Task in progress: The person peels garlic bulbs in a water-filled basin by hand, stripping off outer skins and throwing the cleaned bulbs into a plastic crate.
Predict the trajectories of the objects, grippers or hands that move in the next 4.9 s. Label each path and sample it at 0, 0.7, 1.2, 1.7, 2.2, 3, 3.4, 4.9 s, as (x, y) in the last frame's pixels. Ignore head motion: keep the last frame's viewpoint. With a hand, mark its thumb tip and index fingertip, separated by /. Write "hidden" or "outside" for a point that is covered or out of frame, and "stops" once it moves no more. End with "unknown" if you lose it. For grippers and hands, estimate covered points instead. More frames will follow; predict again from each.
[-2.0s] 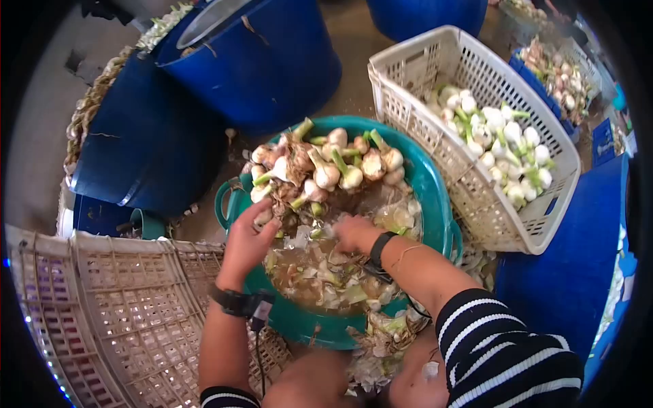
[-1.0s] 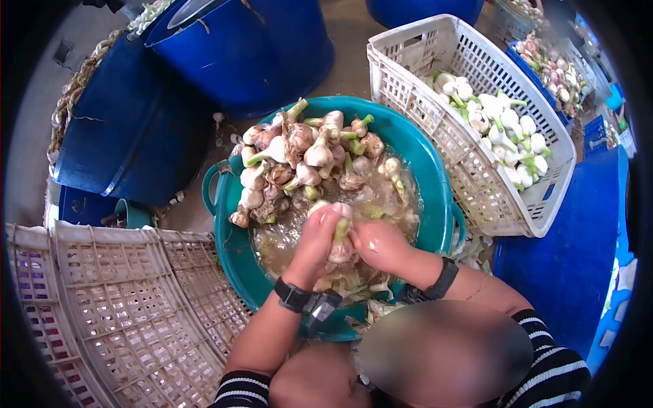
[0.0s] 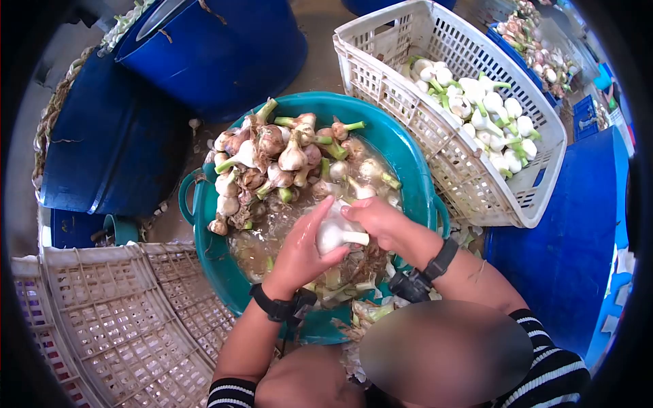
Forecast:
garlic bulb with green stem: (332, 234) (268, 229) (290, 208) hidden hidden hidden hidden hidden
garlic bulb with green stem: hidden (366, 181) (380, 181) (292, 212) (296, 235) (313, 229) (251, 231) (389, 157)
left hand: (336, 238)/(335, 207) (257, 217)/(271, 215) (261, 196)/(293, 196) (281, 196)/(296, 204) (293, 217)/(300, 205) (310, 248)/(317, 226) (226, 221)/(248, 217) (250, 214)/(271, 222)
right hand: (341, 205)/(336, 214) (398, 187)/(377, 195) (362, 192)/(368, 189) (316, 214)/(317, 219) (305, 222)/(310, 224) (324, 214)/(314, 225) (368, 201)/(336, 199) (374, 149)/(337, 156)

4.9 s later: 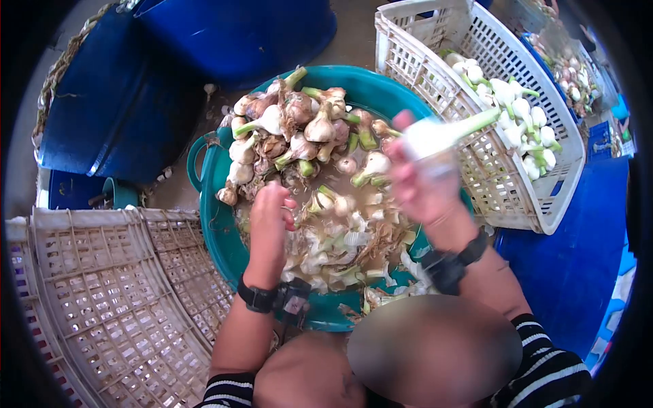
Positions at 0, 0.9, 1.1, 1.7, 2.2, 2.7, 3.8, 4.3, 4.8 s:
garlic bulb with green stem: hidden (299, 217) (305, 215) (320, 208) (304, 216) (311, 213) (312, 210) hidden hidden
garlic bulb with green stem: hidden hidden hidden hidden hidden hidden hidden (322, 197) (316, 214)
left hand: (273, 182)/(293, 194) (301, 212)/(305, 198) (293, 210)/(304, 189) (314, 221)/(318, 207) (294, 209)/(293, 200) (295, 205)/(293, 206) (261, 200)/(294, 209) (314, 211)/(313, 211) (303, 196)/(313, 193)
right hand: (419, 128)/(381, 130) (319, 223)/(327, 227) (324, 213)/(324, 227) (334, 205)/(328, 211) (325, 212)/(313, 193) (344, 207)/(333, 190) (354, 197)/(346, 197) (350, 178)/(336, 200) (324, 234)/(331, 238)

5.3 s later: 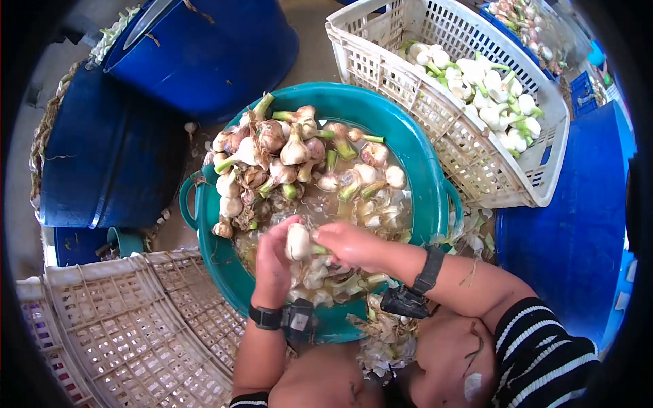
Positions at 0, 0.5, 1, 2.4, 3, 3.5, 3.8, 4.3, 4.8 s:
garlic bulb with green stem: (298, 242) (303, 222) (290, 233) hidden hidden hidden hidden hidden hidden
garlic bulb with green stem: hidden hidden hidden (290, 250) (297, 257) (302, 253) (296, 221) (290, 260) (278, 263)
left hand: (275, 223)/(296, 213) (295, 236)/(287, 212) (258, 226)/(278, 224) (277, 232)/(293, 240) (292, 246)/(301, 242) (311, 255)/(301, 224) (286, 236)/(276, 212) (275, 237)/(298, 238) (283, 256)/(264, 231)
right hand: (315, 239)/(319, 250) (317, 224)/(309, 233) (326, 224)/(325, 213) (305, 248)/(311, 249) (311, 255)/(321, 257) (311, 229)/(310, 236) (310, 225)/(299, 227) (329, 201)/(314, 212) (312, 240)/(319, 249)

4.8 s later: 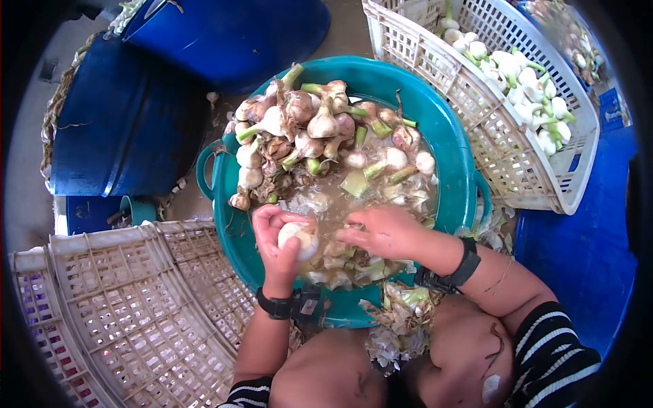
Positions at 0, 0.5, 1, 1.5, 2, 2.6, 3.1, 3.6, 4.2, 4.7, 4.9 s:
garlic bulb with green stem: (298, 241) (327, 229) (324, 224) (321, 230) (552, 66) hidden hidden hidden hidden hidden hidden
garlic bulb with green stem: (425, 162) (425, 162) (425, 162) (425, 162) (384, 190) (327, 227) (336, 225) (282, 208) (558, 95) hidden hidden
garlic bulb with thick green stem: (395, 159) (395, 159) (395, 159) (395, 159) (395, 159) (395, 159) (395, 159) (395, 159) (355, 184) (319, 222) (322, 215)
left hand: (304, 234)/(286, 205) (350, 242)/(319, 199) (336, 233)/(315, 206) (305, 205)/(328, 212) (333, 169)/(323, 144) (322, 212)/(331, 210) (333, 228)/(335, 193) (257, 198)/(269, 196) (309, 182)/(311, 171) (322, 209)/(324, 204) (319, 208)/(320, 194)
right hand: (336, 218)/(342, 229) (360, 174)/(354, 181) (330, 219)/(343, 210) (343, 222)/(343, 240) (407, 174)/(406, 169) (349, 227)/(353, 229) (346, 195)/(345, 205) (385, 232)/(387, 225) (348, 166)/(359, 153) (340, 225)/(352, 223) (340, 201)/(339, 219)

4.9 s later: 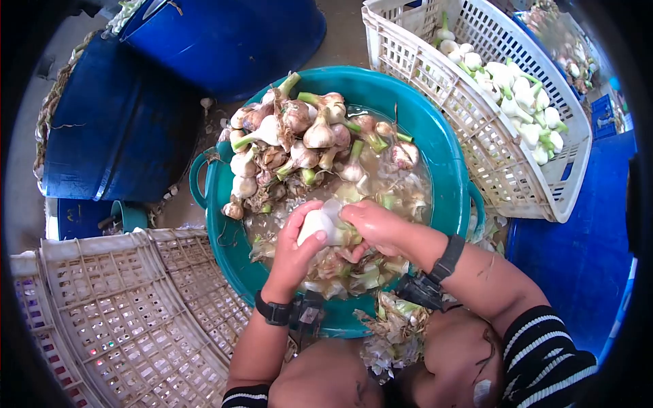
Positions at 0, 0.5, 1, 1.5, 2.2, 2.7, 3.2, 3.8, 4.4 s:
garlic bulb with thick green stem: (318, 226) (325, 200) (324, 218) (306, 218) (373, 132) hidden hidden hidden hidden
garlic bulb with green stem: (353, 171) (353, 171) (353, 171) (353, 171) (329, 193) (310, 210) (310, 223) (317, 232) (329, 224)
left hand: (315, 220)/(316, 205) (311, 220)/(301, 199) (318, 230)/(310, 203) (277, 205)/(284, 197) (224, 208)/(302, 172) (294, 196)/(316, 202) (295, 202)/(313, 195) (325, 241)/(314, 199) (323, 235)/(336, 220)
right hand: (336, 213)/(335, 230) (342, 196)/(325, 197) (339, 216)/(326, 223) (330, 223)/(328, 212) (366, 180)/(356, 169) (333, 199)/(336, 199) (329, 212)/(329, 229) (332, 217)/(331, 223) (329, 233)/(344, 230)

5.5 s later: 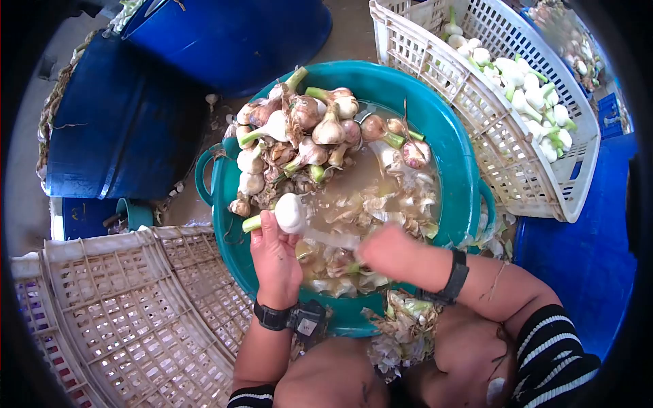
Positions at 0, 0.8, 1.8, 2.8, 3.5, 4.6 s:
white garlic bulb: (392, 159) (371, 166) (328, 223) (329, 234) (329, 231) (320, 225)
left hand: (266, 210)/(272, 205) (316, 192)/(321, 185) (304, 209)/(311, 201) (311, 212)/(331, 219) (308, 224)/(329, 209) (299, 222)/(313, 208)
right hand: (369, 261)/(367, 254) (379, 183)/(366, 155) (358, 203)/(355, 201) (359, 206)/(367, 204) (365, 202)/(364, 207) (377, 240)/(367, 240)

